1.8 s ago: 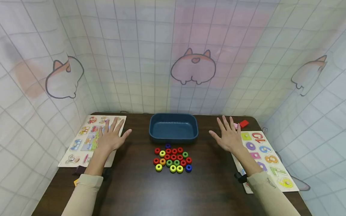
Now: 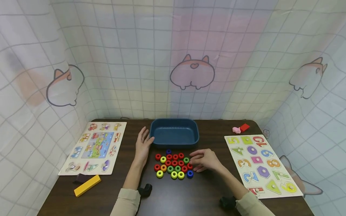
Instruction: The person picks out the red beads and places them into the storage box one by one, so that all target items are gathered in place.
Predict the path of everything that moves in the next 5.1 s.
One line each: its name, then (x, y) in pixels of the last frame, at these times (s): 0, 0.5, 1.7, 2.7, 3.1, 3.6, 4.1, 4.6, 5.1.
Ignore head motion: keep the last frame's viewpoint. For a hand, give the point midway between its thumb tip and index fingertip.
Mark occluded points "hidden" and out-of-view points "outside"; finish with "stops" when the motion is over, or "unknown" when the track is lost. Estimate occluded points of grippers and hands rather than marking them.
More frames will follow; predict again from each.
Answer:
red bead: (190, 166) (189, 167) (166, 129) (159, 130) stops
red bead: (181, 155) (181, 155) (181, 155) (181, 155) (181, 155) (180, 157) (174, 134) (166, 129) (165, 129)
right hand: (190, 157) (188, 159) (167, 124) (167, 130) (179, 147) (178, 153) (173, 131) (166, 126) (171, 130)

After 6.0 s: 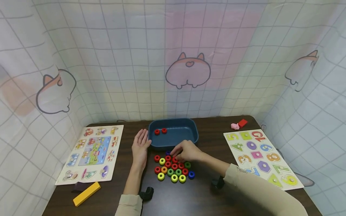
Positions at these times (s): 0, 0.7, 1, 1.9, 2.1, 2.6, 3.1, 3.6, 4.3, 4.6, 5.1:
red bead: (175, 160) (171, 129) (169, 130) stops
red bead: (181, 166) (181, 166) (181, 166) (181, 166) (181, 166) (180, 167) (179, 157) (175, 131) stops
right hand: (173, 155) (170, 126) (169, 127) (180, 158) (180, 161) (177, 163) (176, 151) (173, 128) (175, 139) (181, 164) (181, 165)

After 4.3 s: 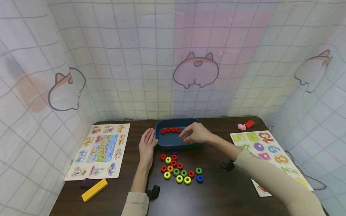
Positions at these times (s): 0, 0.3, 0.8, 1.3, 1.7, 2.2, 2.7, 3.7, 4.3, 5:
red bead: (191, 174) (191, 174) (190, 171) (184, 129) stops
red bead: (180, 166) (180, 166) (180, 166) (180, 166) (180, 166) (180, 166) (180, 167) (163, 134) (162, 137) (162, 137)
right hand: (182, 139) (187, 164) (187, 165) (183, 127) (182, 127) (179, 142) (178, 163) (162, 131) (166, 140) (172, 155)

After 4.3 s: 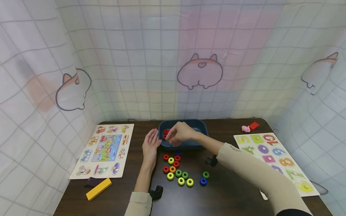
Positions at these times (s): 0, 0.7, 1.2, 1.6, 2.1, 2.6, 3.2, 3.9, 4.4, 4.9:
red bead: (177, 158) (178, 159) (181, 160) (183, 162) (175, 141) (171, 136) stops
red bead: (176, 164) (176, 164) (176, 164) (176, 164) (176, 164) (176, 164) (176, 164) (175, 166) (174, 140) (176, 135)
right hand: (169, 140) (175, 156) (178, 156) (179, 157) (172, 137) (170, 133) (175, 154) (174, 162) (174, 137) (175, 131)

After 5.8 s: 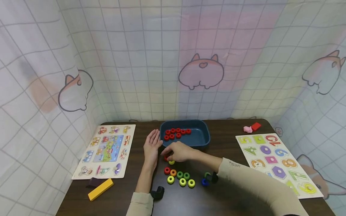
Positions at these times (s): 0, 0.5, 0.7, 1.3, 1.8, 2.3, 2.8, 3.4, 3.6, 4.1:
red bead: (166, 158) (167, 166) (167, 168) (175, 146) (184, 136) (184, 135) (184, 135) (184, 135) (184, 135) hidden
red bead: (167, 171) (167, 171) (167, 171) (167, 171) (167, 171) (167, 171) (167, 171) (165, 177) (166, 179) (171, 159)
right hand: (165, 155) (166, 161) (166, 163) (174, 140) (183, 132) (182, 130) (169, 160) (164, 171) (164, 172) (169, 156)

